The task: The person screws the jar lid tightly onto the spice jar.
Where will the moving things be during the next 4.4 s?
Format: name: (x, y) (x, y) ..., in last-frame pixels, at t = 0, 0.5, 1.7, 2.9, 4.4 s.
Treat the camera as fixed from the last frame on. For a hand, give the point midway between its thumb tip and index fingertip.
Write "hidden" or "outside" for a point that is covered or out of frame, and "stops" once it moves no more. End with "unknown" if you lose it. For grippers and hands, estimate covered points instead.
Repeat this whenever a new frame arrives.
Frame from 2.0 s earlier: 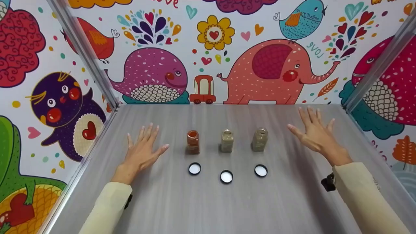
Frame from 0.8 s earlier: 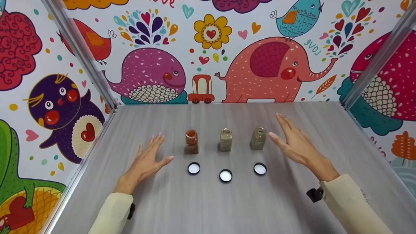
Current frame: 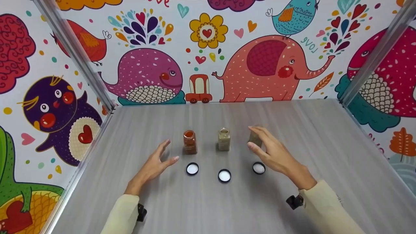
black jar lid with white liner: (192, 169) (192, 169) (192, 169) (192, 169) (196, 159)
left hand: (173, 152) (179, 149) (189, 143) stops
right hand: (248, 139) (227, 148) (197, 161) (190, 173) (194, 163)

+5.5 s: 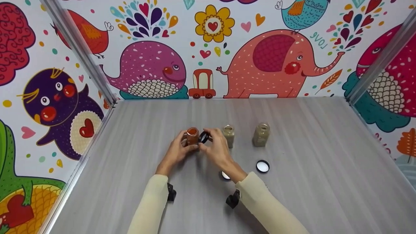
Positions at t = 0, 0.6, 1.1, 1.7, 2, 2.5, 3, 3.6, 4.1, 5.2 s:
black jar lid with white liner: (203, 137) (198, 130) (195, 129) (192, 129) (192, 129) (190, 131) stops
right hand: (202, 139) (196, 133) (193, 130) (190, 131) (190, 131) (190, 134) (191, 137) (189, 136) stops

